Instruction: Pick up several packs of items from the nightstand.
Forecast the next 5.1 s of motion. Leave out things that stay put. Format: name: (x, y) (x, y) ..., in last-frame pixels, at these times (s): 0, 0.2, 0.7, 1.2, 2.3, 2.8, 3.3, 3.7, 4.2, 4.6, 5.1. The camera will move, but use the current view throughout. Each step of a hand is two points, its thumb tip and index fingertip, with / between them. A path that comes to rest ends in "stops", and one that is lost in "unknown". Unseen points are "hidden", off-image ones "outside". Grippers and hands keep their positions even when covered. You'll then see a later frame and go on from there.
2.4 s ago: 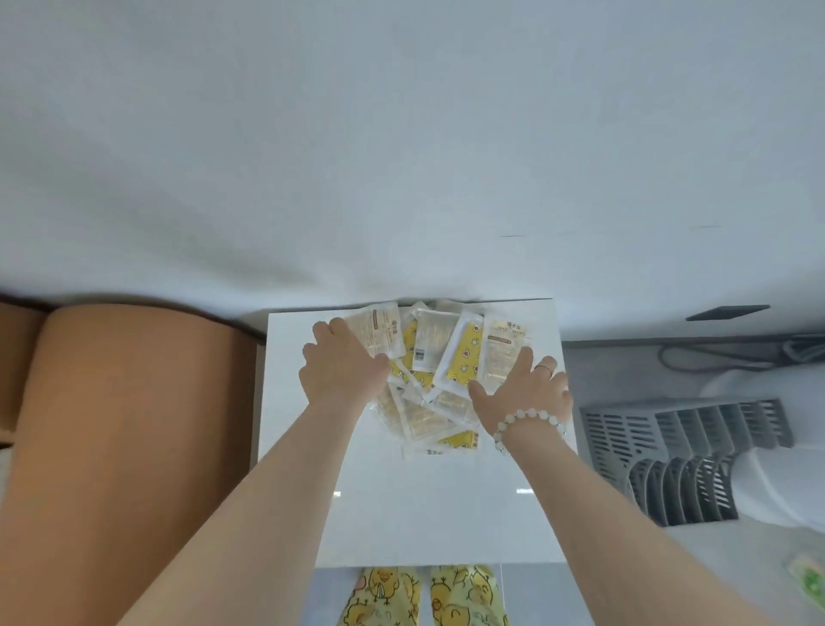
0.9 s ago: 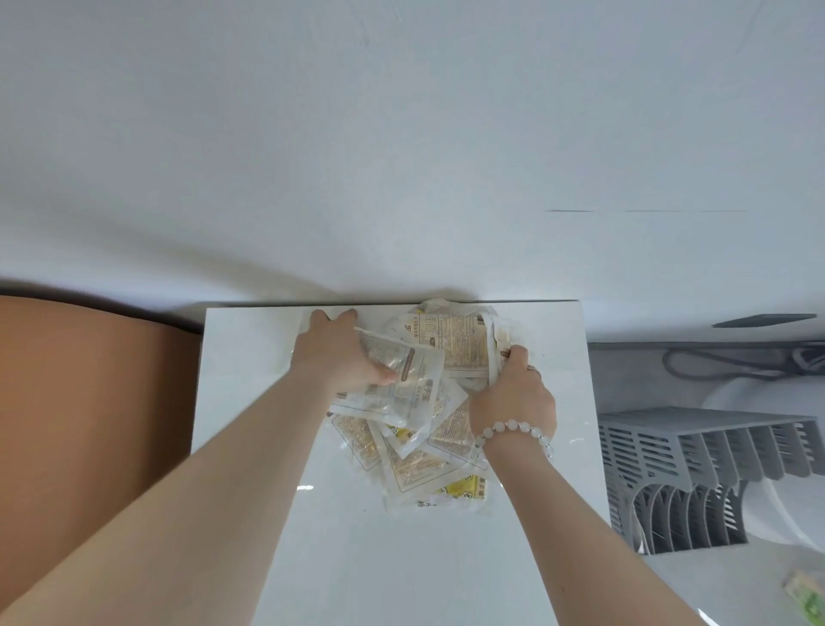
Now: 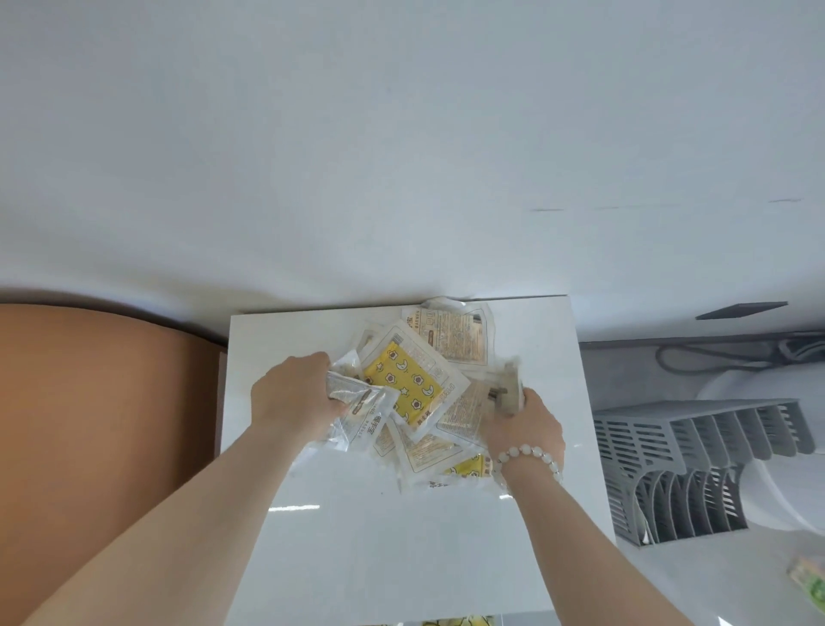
bunch of clear and beige packs: (355, 410) (356, 406) (444, 375) outside hidden hidden hidden hidden hidden hidden hidden
stack of white and beige packs: (507, 391) (530, 409) (692, 470) outside hidden hidden hidden hidden hidden hidden hidden
left hand: (342, 392)/(323, 376) (349, 392)/(322, 382) (469, 347)/(407, 319) outside unknown
right hand: (501, 401)/(506, 401) (526, 416)/(522, 431) (645, 445)/(671, 473) unknown

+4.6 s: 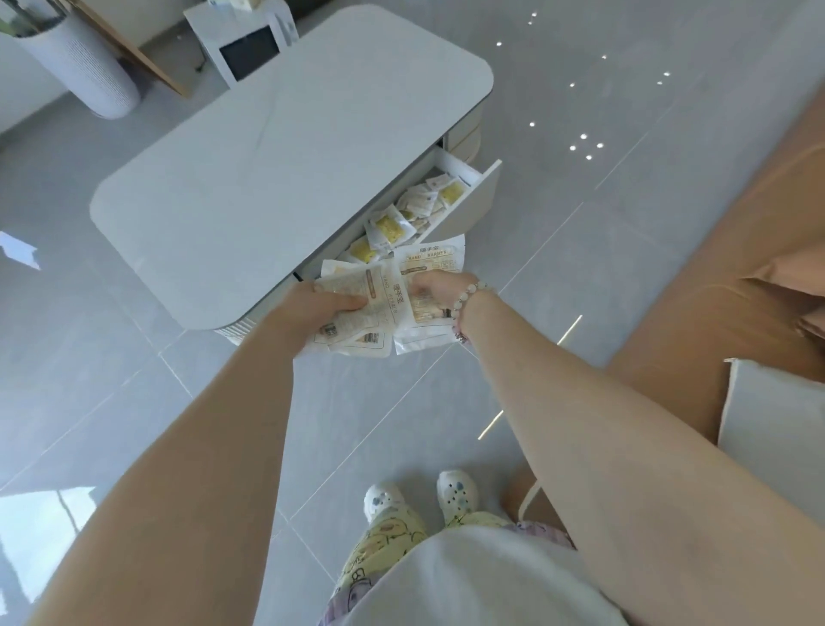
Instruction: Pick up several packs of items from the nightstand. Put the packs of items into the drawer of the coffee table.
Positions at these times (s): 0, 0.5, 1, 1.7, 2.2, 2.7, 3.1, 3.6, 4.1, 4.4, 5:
bunch of clear and beige packs: (357, 307) (349, 213) (377, 177) (405, 178) (385, 237) (356, 274) (351, 277) (346, 271) (338, 236) (338, 236) hidden
stack of white and beige packs: (429, 292) (407, 198) (423, 150) (439, 142) (401, 204) (378, 231) (363, 249) (361, 243) (352, 210) (352, 210) hidden
left hand: (368, 304)/(359, 295) (356, 211)/(354, 209) (390, 172)/(380, 177) (410, 177)/(404, 181) (393, 225)/(380, 242) (353, 267)/(337, 275) (348, 274)/(326, 282) (346, 273)/(326, 278) (337, 220)/(336, 224) (260, 142)/(255, 145) (111, 89)/(116, 120)
right hand: (412, 287)/(419, 299) (397, 190)/(415, 205) (416, 154)/(423, 170) (428, 148)/(432, 164) (394, 213)/(403, 221) unknown

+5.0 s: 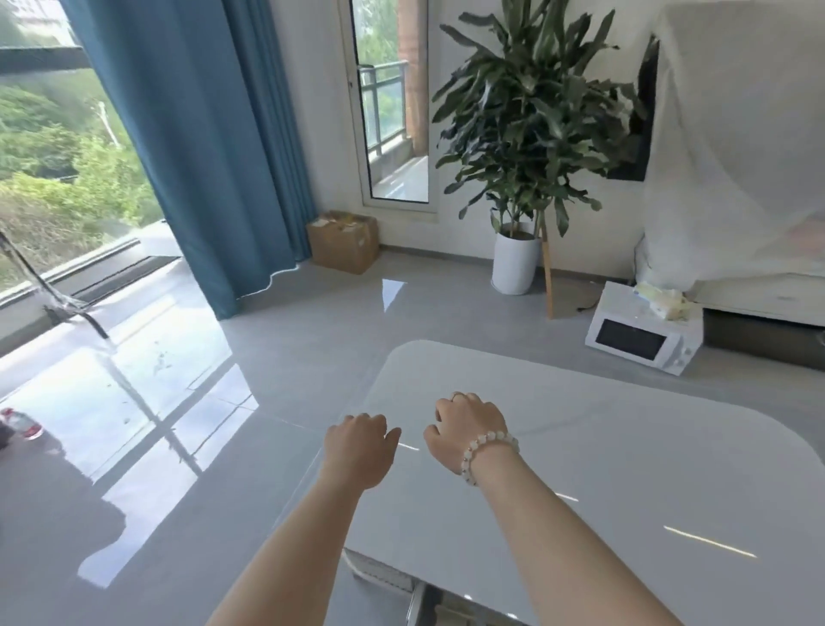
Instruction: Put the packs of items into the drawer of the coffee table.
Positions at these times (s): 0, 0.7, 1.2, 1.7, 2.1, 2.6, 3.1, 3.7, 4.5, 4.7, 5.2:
left hand: (396, 419)/(383, 425) outside unknown
right hand: (434, 414)/(439, 414) outside outside unknown

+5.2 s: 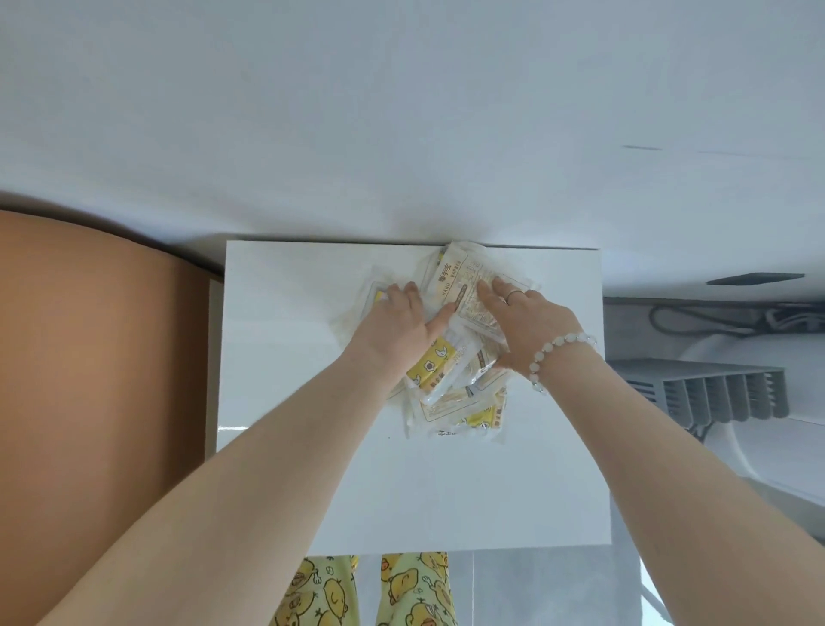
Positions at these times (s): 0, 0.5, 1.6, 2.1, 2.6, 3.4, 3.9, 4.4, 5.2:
bunch of white printed packs: (415, 341) (407, 345) (438, 367) (596, 448) outside hidden hidden hidden hidden
stack of yellow patterned packs: (477, 294) (485, 300) (556, 394) (692, 524) outside outside hidden hidden hidden
left hand: (410, 328)/(456, 288) (398, 334)/(418, 302) (399, 360)/(402, 353) (551, 418)/(561, 398) outside outside unknown
right hand: (489, 353)/(478, 271) (497, 332)/(497, 304) (554, 407)/(550, 428) (712, 516)/(673, 488) outside outside unknown

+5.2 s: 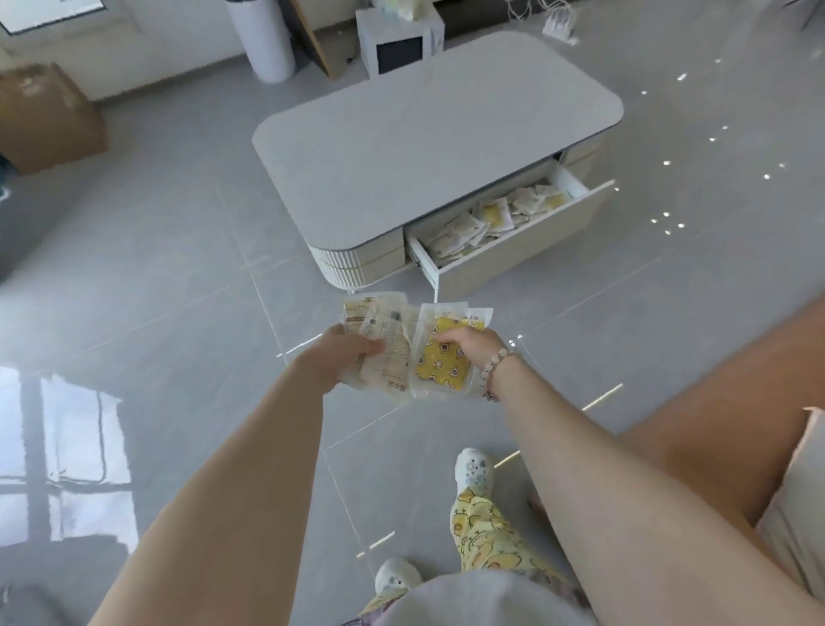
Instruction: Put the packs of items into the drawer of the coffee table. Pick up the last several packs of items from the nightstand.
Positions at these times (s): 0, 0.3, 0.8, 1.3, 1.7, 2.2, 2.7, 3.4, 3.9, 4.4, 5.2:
bunch of white printed packs: (379, 342) (466, 278) (497, 225) (510, 162) (515, 150) (543, 133) (508, 175) (454, 241) (448, 247) (450, 244) (467, 113)
stack of yellow patterned packs: (450, 350) (527, 295) (546, 248) (554, 186) (557, 166) (582, 139) (538, 174) (477, 238) (477, 244) (479, 244) (489, 110)
left hand: (384, 348)/(381, 338) (469, 287)/(464, 280) (496, 240)/(497, 233) (512, 172)/(515, 170) (521, 155)/(521, 156) (548, 140)/(542, 146) (515, 177)/(513, 190) (456, 238)/(452, 246) (454, 242)/(443, 252) (457, 247)/(439, 255) (393, 91)/(389, 97)
right hand: (433, 334)/(440, 342) (512, 281)/(519, 292) (531, 234)/(533, 250) (545, 167)/(549, 182) (547, 144)/(554, 163) (575, 120)/(580, 139) (534, 150)/(538, 170) (470, 223)/(479, 231) (469, 233)/(481, 224) (480, 231)/(486, 221) (424, 65)/(415, 68)

